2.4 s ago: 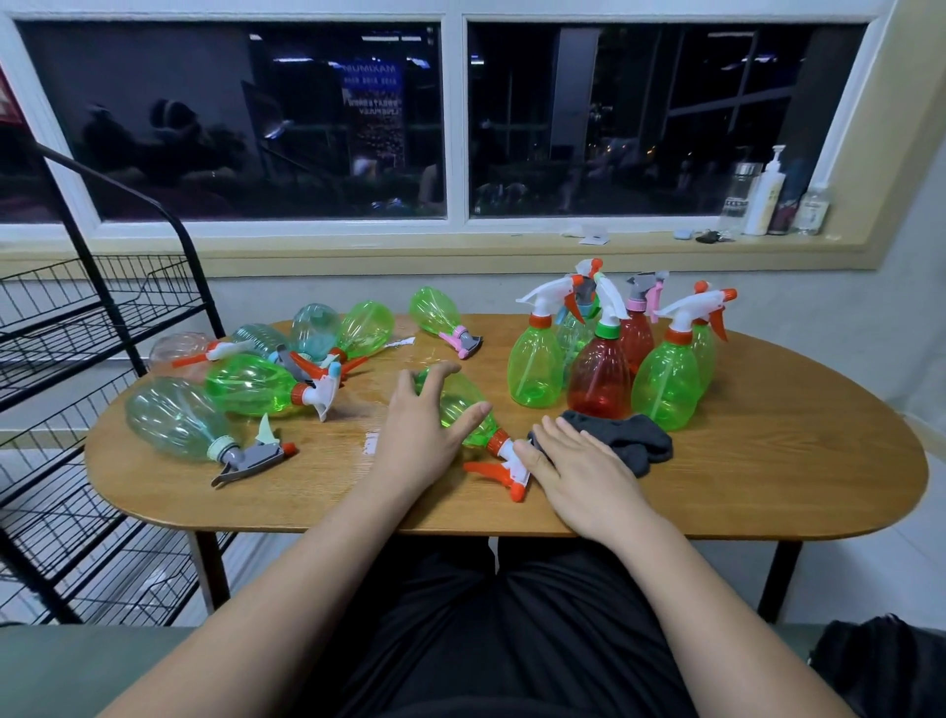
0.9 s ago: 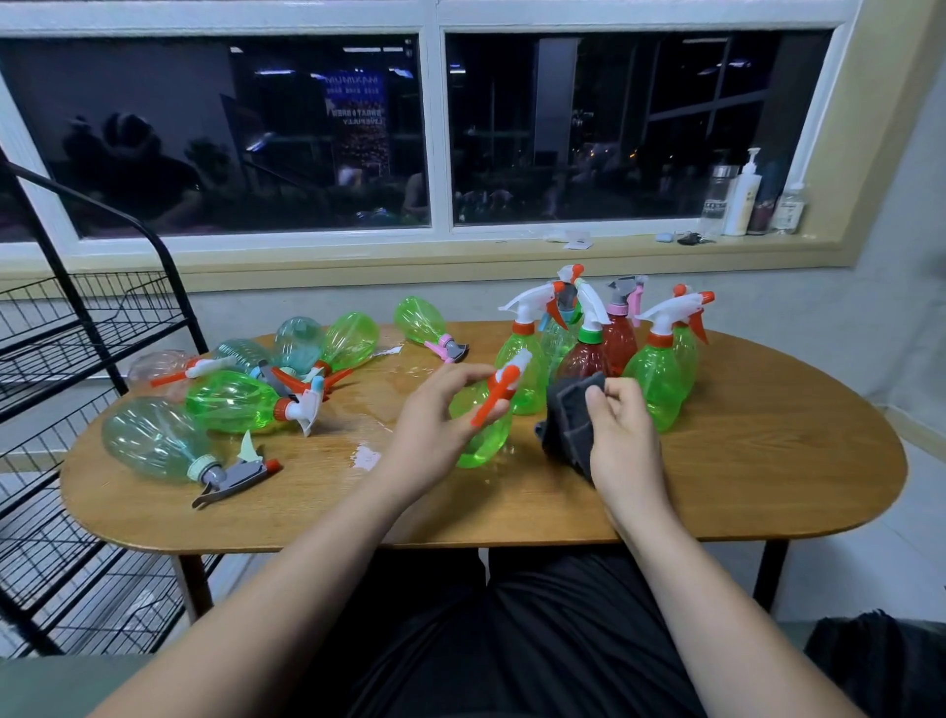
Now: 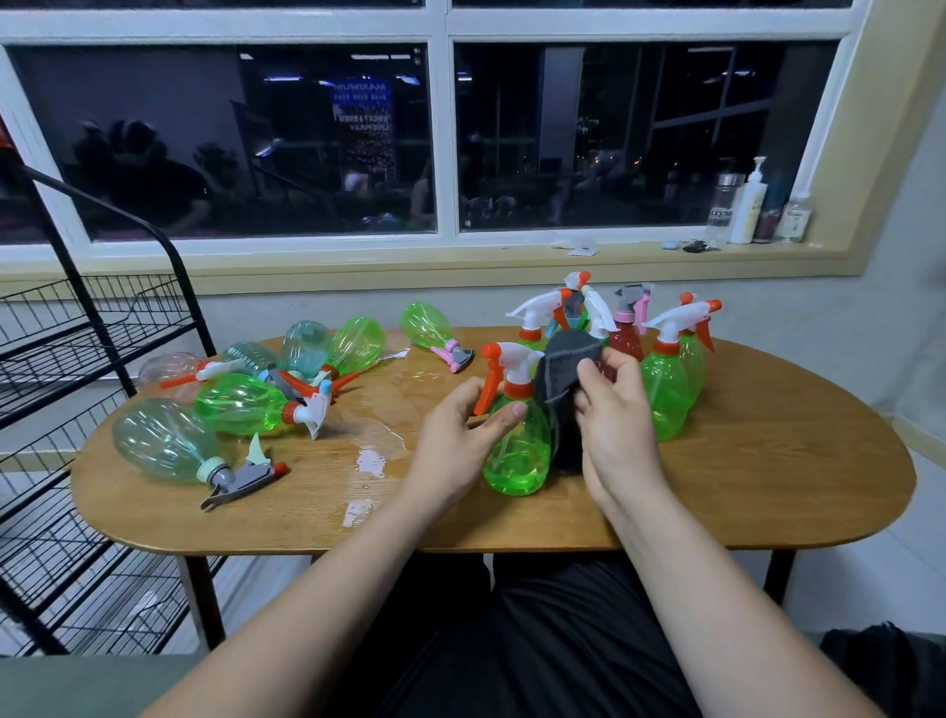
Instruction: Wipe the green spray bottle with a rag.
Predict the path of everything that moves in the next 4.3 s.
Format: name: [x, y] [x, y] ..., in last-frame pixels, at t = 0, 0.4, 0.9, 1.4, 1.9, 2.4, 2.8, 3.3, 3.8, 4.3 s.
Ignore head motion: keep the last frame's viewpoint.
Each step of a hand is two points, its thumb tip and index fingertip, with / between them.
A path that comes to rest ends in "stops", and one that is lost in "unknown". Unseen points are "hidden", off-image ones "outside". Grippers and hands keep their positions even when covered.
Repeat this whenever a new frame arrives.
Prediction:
dark gray rag: [563, 391] [508, 357] [534, 381] [560, 409] [566, 392] [552, 402] [562, 423] [552, 413] [549, 396] [556, 414]
left hand: [525, 403]/[517, 383] [520, 404]/[519, 388] [522, 404]/[514, 390] [530, 404]/[504, 387] [509, 400]/[511, 388] [522, 405]/[513, 395] [526, 404]/[503, 398] [532, 413]/[505, 410] stops
right hand: [580, 364]/[580, 353] [526, 349]/[512, 340] [550, 357]/[528, 343] [581, 385]/[562, 384] [584, 370]/[559, 348] [570, 391]/[576, 345] [581, 407]/[574, 378] [570, 396]/[598, 344] [536, 400]/[582, 329] [533, 444]/[581, 374]

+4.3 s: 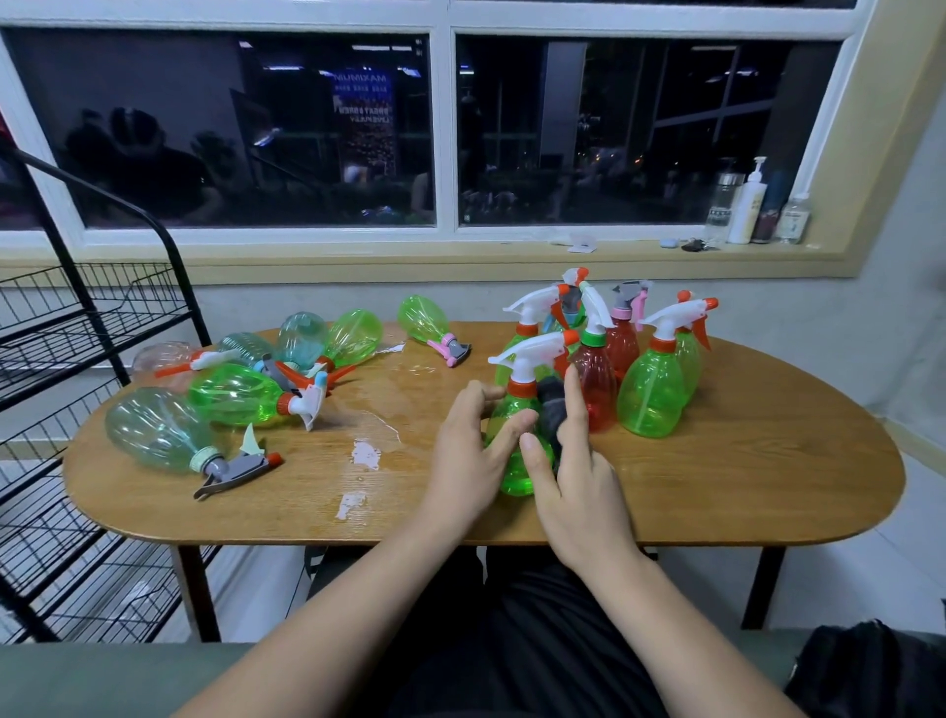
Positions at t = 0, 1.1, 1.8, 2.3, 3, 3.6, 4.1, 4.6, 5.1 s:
green spray bottle with white and orange trigger: [519, 432] [519, 434] [500, 420] stops
dark gray rag: [551, 409] [550, 409] [530, 428] [532, 441] [523, 391] [529, 414] [533, 431] [554, 435] [522, 415]
left hand: [528, 412]/[507, 402] [537, 430]/[507, 390] [501, 407]/[486, 370] [518, 421]/[487, 372] [506, 414]/[487, 381] [515, 415]/[494, 384] [508, 412]/[485, 375] [516, 420]/[481, 384] [504, 414]/[481, 378]
right hand: [527, 438]/[576, 369] [541, 400]/[576, 353] [545, 345]/[552, 319] [532, 373]/[527, 358] [525, 388]/[532, 359] [528, 355]/[525, 335] [535, 351]/[524, 353] [526, 391]/[532, 366] [528, 368]/[533, 339]

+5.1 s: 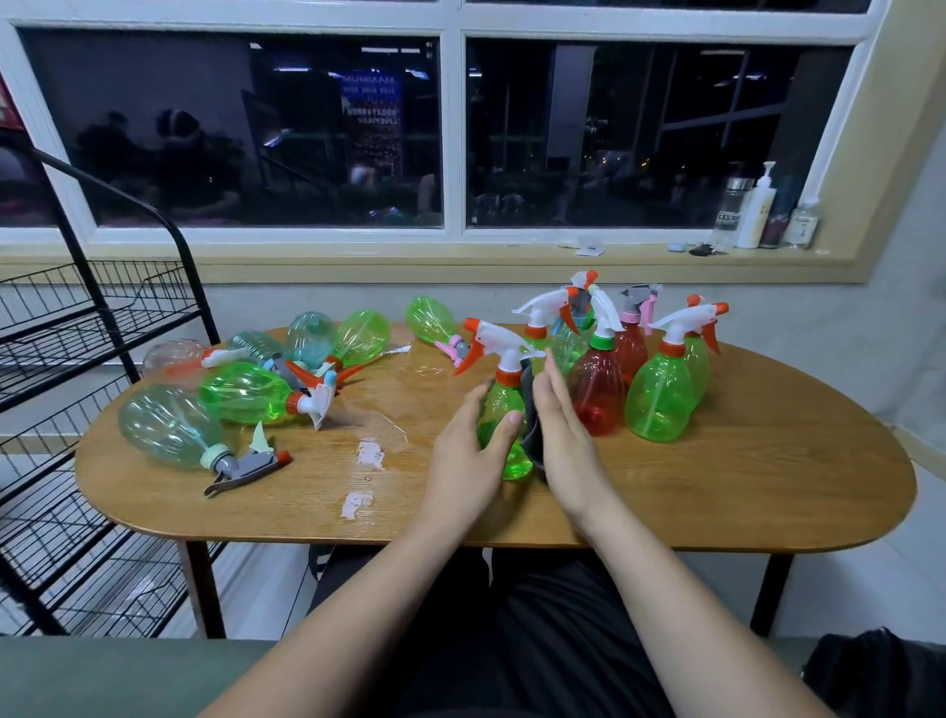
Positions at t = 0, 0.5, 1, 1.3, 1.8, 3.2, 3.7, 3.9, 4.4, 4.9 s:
dark gray rag: [532, 417] [544, 438] [544, 457] [537, 428] [543, 463] [539, 433] [542, 440] [548, 441] [551, 429] [553, 441]
left hand: [513, 416]/[490, 379] [527, 425]/[491, 382] [514, 419]/[490, 388] [527, 423]/[492, 389] [526, 424]/[494, 379] [539, 440]/[495, 389] [532, 440]/[499, 389] [525, 444]/[500, 392] [540, 444]/[502, 384] [524, 437]/[496, 386]
right hand: [539, 370]/[544, 341] [545, 359]/[546, 343] [540, 379]/[540, 365] [541, 357]/[555, 328] [543, 362]/[566, 343] [552, 363]/[554, 352] [545, 390]/[569, 353] [555, 369]/[549, 362] [564, 381]/[570, 353] [569, 379]/[525, 391]

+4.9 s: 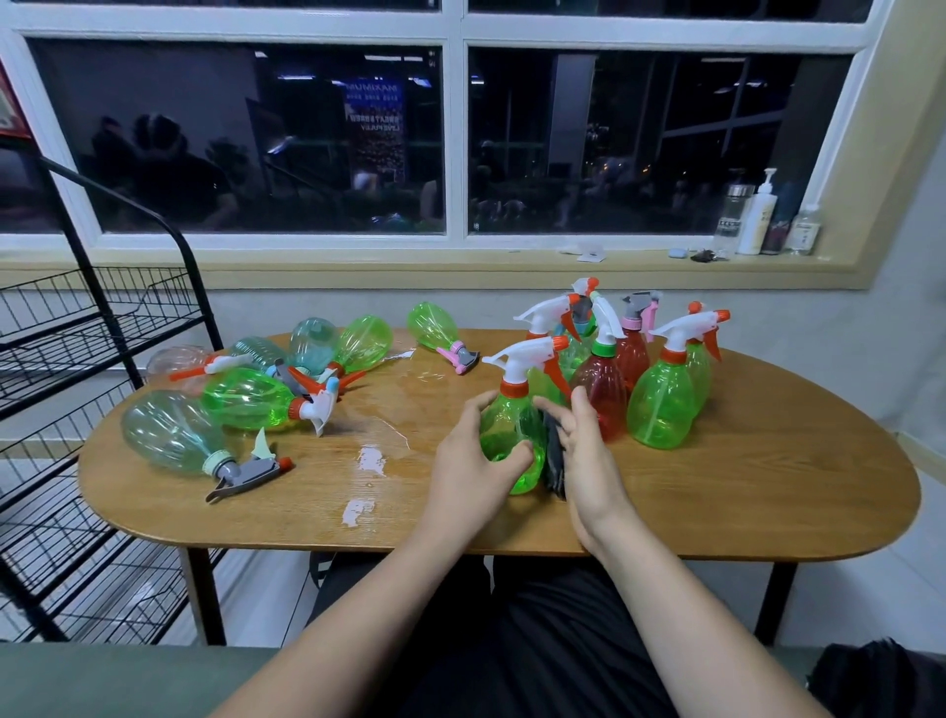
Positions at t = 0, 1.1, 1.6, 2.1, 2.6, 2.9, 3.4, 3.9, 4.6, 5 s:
green spray bottle with white and orange trigger: [513, 426] [514, 430] [501, 419] [509, 391] [513, 388] [494, 372] [517, 382] [532, 376] stops
dark gray rag: [554, 449] [543, 433] [554, 458] [528, 477] [532, 481] [538, 464] [532, 476] stops
left hand: [525, 444]/[497, 392] [537, 451]/[507, 389] [529, 430]/[491, 384] [537, 400]/[502, 366] [540, 399]/[506, 361] [521, 376]/[477, 346] [540, 391]/[502, 356] [552, 395]/[509, 351] [499, 374]/[485, 360] [477, 373]/[464, 350]
right hand: [571, 387]/[526, 398] [568, 373]/[531, 370] [574, 403]/[540, 413] [584, 404]/[517, 416] [577, 410]/[517, 426] [561, 441]/[546, 417] [555, 455]/[534, 435] stops

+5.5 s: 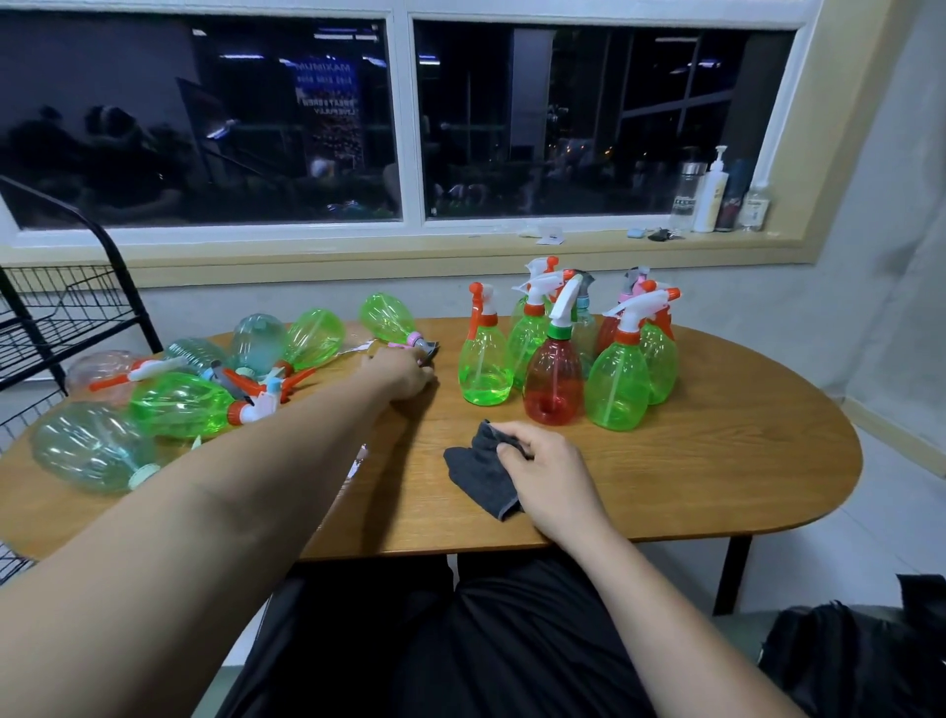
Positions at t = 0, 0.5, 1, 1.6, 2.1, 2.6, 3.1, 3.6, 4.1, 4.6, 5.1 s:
dark gray rag: [483, 469] [483, 470] [487, 468] [479, 427] [493, 444] [493, 444] [506, 435] [522, 435] [520, 433] [522, 434] [507, 446]
green spray bottle with gray and pink trigger: [393, 323] [402, 355] [404, 390] [423, 401] [424, 399] [421, 404] [425, 404] [420, 402] [419, 400] [411, 398] [408, 410]
left hand: [430, 366]/[421, 363] [420, 408]/[416, 410] [427, 435]/[430, 431] [451, 362]/[432, 346] [435, 355]/[436, 358] [434, 360]/[441, 358] [435, 361]/[443, 359] [439, 369]/[421, 360] [427, 369]/[401, 358] [429, 361]/[399, 350] [429, 377]/[406, 362]
right hand: [506, 446]/[488, 423] [506, 444]/[488, 423] [509, 442]/[490, 423] [485, 386]/[486, 352] [394, 480]/[408, 436] [412, 485]/[416, 438] [398, 481]/[424, 423] [446, 472]/[461, 424] [469, 422]/[477, 396] [451, 433]/[443, 391] [408, 504]/[422, 430]

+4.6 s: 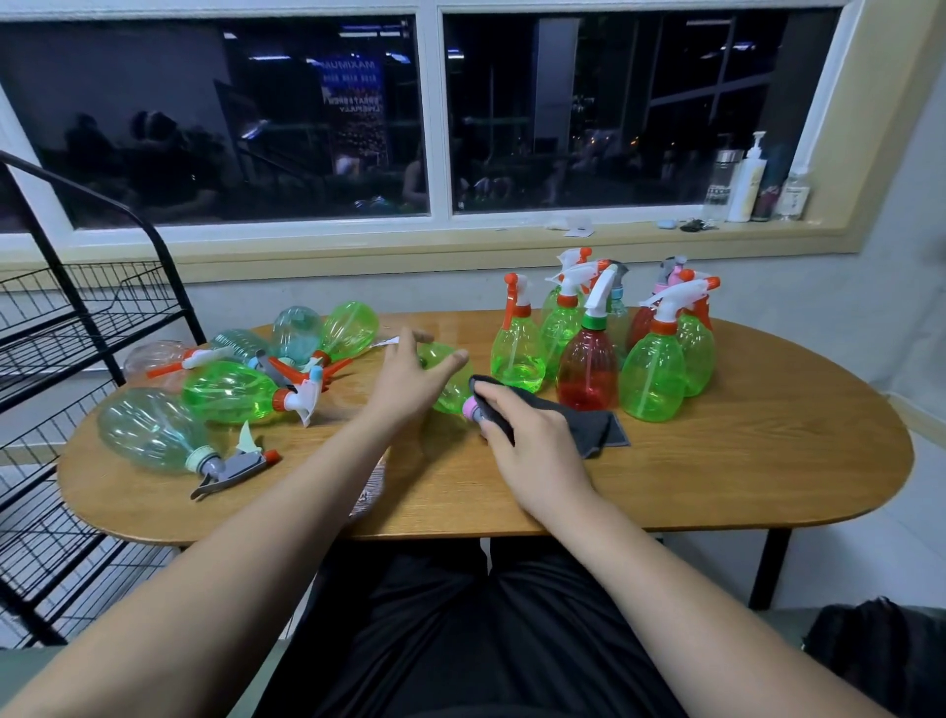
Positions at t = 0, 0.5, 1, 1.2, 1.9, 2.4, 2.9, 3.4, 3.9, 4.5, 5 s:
dark gray rag: [559, 422] [544, 434] [549, 428] [550, 430] [560, 425] [561, 422] [572, 423] [524, 396] [509, 364] [517, 390] [523, 397]
green spray bottle with gray and pink trigger: [451, 385] [447, 397] [447, 400] [449, 402] [445, 411] [430, 400] [441, 404] [476, 400] [482, 410] stops
left hand: [464, 351]/[434, 340] [463, 367]/[440, 352] [461, 368]/[441, 353] [460, 369]/[441, 352] [461, 395]/[463, 384] [446, 445]/[468, 425] [446, 425]/[464, 397] [487, 374]/[482, 355] [494, 382]/[480, 370] stops
right hand: [488, 420]/[480, 380] [448, 487]/[460, 417] [446, 450]/[471, 404] [463, 478]/[477, 420] [513, 456]/[512, 435] [527, 452]/[516, 439] [527, 419]/[529, 429] [540, 369]/[529, 367] [515, 354]/[518, 332] [516, 345]/[525, 312] [515, 346]/[533, 316]

